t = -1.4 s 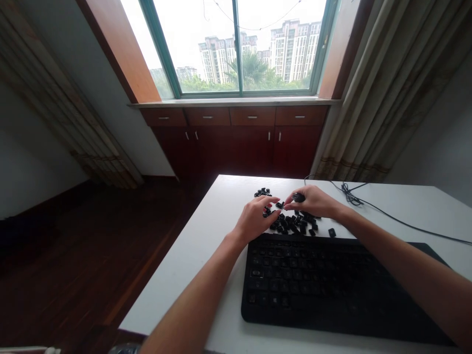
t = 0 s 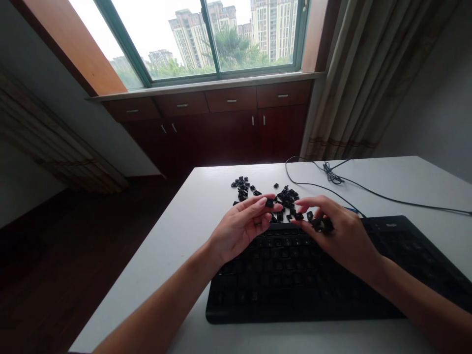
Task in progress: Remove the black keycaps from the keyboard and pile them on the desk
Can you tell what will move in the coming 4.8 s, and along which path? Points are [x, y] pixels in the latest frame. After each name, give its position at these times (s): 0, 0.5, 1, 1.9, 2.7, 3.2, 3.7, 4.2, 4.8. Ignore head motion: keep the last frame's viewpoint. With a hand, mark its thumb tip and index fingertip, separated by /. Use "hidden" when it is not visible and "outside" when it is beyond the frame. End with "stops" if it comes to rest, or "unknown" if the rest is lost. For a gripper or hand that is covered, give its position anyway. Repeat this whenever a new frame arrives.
dark keycap puller tool: [323, 225] [321, 222] [318, 222] [318, 215] [320, 214] [319, 215] [315, 213] stops
black keycap: [269, 203] [268, 203] [247, 184] hidden hidden hidden hidden hidden hidden
left hand: [265, 203]/[274, 196] [264, 200]/[272, 196] [244, 186]/[247, 181] [238, 199]/[236, 197] [265, 215]/[265, 203] [268, 214]/[264, 206] [269, 215]/[266, 205] [274, 226]/[273, 213] [271, 209]/[273, 205]
right hand: [301, 221]/[298, 205] [299, 219]/[297, 210] [299, 220]/[294, 210] [304, 214]/[301, 208] [309, 213]/[303, 201] [306, 213]/[302, 207] [305, 213]/[301, 210] [301, 211]/[302, 209] [301, 209]/[299, 205]

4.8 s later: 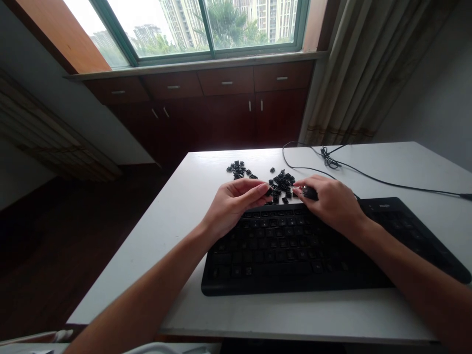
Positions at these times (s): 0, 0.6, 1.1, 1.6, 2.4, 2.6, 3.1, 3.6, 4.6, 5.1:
dark keycap puller tool: [310, 193] [317, 213] [293, 263] [290, 300] [291, 308] [292, 309] [290, 311] [291, 312] [325, 226] [328, 203]
black keycap: [269, 191] [281, 203] [259, 257] [252, 290] [251, 296] [249, 298] [249, 303] [248, 305] [292, 208] [290, 197]
left hand: [265, 189]/[267, 186] [277, 213]/[282, 198] [258, 275]/[261, 249] [249, 306]/[245, 264] [249, 313]/[247, 276] [248, 315]/[244, 290] [249, 322]/[241, 296] [249, 322]/[246, 299] [289, 215]/[293, 202] [288, 201]/[290, 190]
right hand: [297, 192]/[294, 188] [291, 216]/[282, 201] [272, 263]/[267, 252] [265, 288]/[259, 281] [266, 296]/[257, 285] [267, 301]/[259, 289] [266, 302]/[257, 293] [266, 306]/[257, 294] [293, 221]/[291, 209] [298, 202]/[290, 192]

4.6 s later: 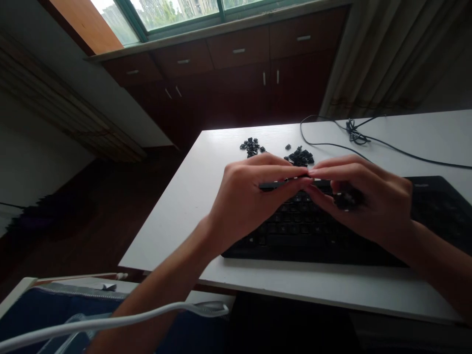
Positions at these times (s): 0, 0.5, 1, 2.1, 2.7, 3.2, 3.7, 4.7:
dark keycap puller tool: [347, 199] [352, 175] [349, 175] [364, 208] [366, 208] [363, 212] [435, 173] [380, 140]
black keycap: [310, 179] [307, 170] [307, 167] [318, 207] [320, 206] [319, 207] hidden hidden
left hand: [307, 186]/[312, 172] [305, 173]/[307, 162] [302, 167]/[304, 161] [313, 218]/[310, 212] [312, 217]/[309, 213] [313, 216]/[308, 213] [310, 205]/[309, 205] [264, 141]/[276, 155]
right hand: [310, 194]/[309, 180] [316, 175]/[308, 164] [314, 179]/[313, 164] [338, 212]/[330, 209] [340, 214]/[335, 213] [340, 215]/[337, 216] [397, 157]/[428, 191] [337, 145]/[354, 153]

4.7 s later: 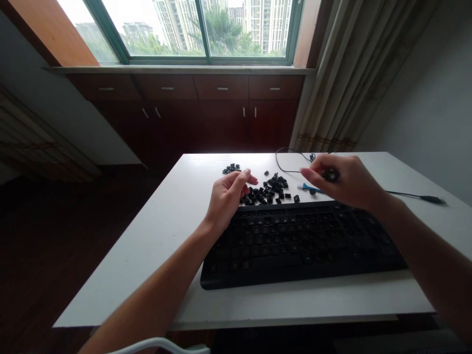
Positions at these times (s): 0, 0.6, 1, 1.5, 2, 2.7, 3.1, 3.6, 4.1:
dark keycap puller tool: [330, 175] [310, 193] [309, 190] [312, 187] [311, 199] [309, 209] [308, 211] [306, 210] [311, 209]
black keycap: hidden hidden hidden [273, 202] [281, 199] [285, 202] [285, 202] [280, 201] [285, 195]
left hand: [249, 172]/[258, 183] [250, 177]/[249, 177] [252, 190]/[250, 188] [273, 204]/[275, 200] [283, 207]/[280, 198] [281, 202]/[284, 199] [283, 207]/[285, 199] [279, 198]/[283, 199] [279, 201]/[283, 194]
right hand: [304, 178]/[316, 183] [297, 197]/[298, 196] [294, 198]/[303, 199] [291, 192]/[296, 192] [288, 199]/[284, 195] [286, 211]/[282, 199] [286, 212]/[283, 197] [284, 211]/[282, 199] [289, 206]/[284, 190]

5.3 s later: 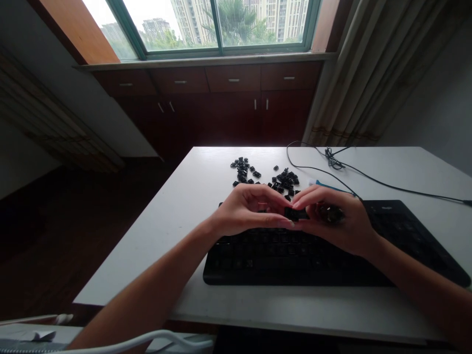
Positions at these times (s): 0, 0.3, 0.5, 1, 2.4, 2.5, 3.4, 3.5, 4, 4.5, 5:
dark keycap puller tool: [330, 213] [306, 242] [299, 257] [291, 287] [294, 299] [295, 299] [291, 303] [293, 302] [406, 221] [390, 246] [347, 242]
black keycap: [292, 213] [251, 229] [248, 268] [254, 278] [257, 290] [257, 290] [252, 291] [254, 288] [346, 198] [348, 222] [313, 230]
left hand: [284, 226]/[289, 207] [245, 246]/[250, 227] [242, 279]/[249, 261] [248, 288]/[254, 271] [251, 299]/[254, 282] [251, 299]/[253, 282] [249, 303]/[246, 285] [252, 302]/[248, 281] [348, 208]/[341, 196] [348, 227]/[358, 214] [317, 249]/[324, 221]
right hand: [295, 228]/[296, 212] [285, 249]/[284, 237] [280, 256]/[276, 247] [270, 280]/[269, 273] [273, 285]/[268, 279] [273, 287]/[269, 280] [269, 292]/[265, 280] [269, 290]/[263, 278] [351, 215]/[350, 200] [352, 236]/[346, 220] [325, 237]/[319, 225]

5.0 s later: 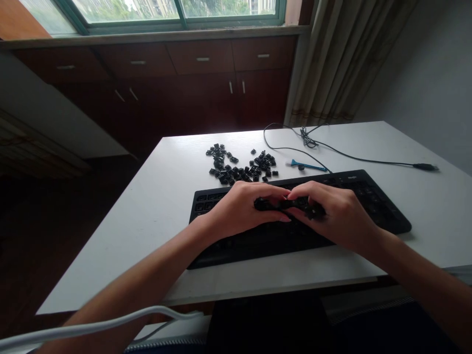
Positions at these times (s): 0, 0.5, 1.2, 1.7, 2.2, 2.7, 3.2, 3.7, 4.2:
dark keycap puller tool: [314, 210] [350, 185] [326, 177] [290, 182] [287, 192] [305, 190] [336, 209] [378, 224] [317, 194]
left hand: [288, 221]/[294, 195] [277, 211]/[288, 203] [255, 179]/[260, 172] [277, 203]/[276, 194] [278, 207]/[279, 191] [280, 201]/[271, 196] [288, 219]/[284, 214] [294, 233]/[303, 220] [285, 242]/[296, 237]
right hand: [295, 210]/[290, 200] [324, 182]/[316, 181] [325, 165]/[313, 175] [285, 195]/[278, 175] [289, 203]/[286, 187] [311, 191]/[309, 183] [296, 212]/[290, 213] [325, 216]/[320, 243] [296, 208]/[324, 229]

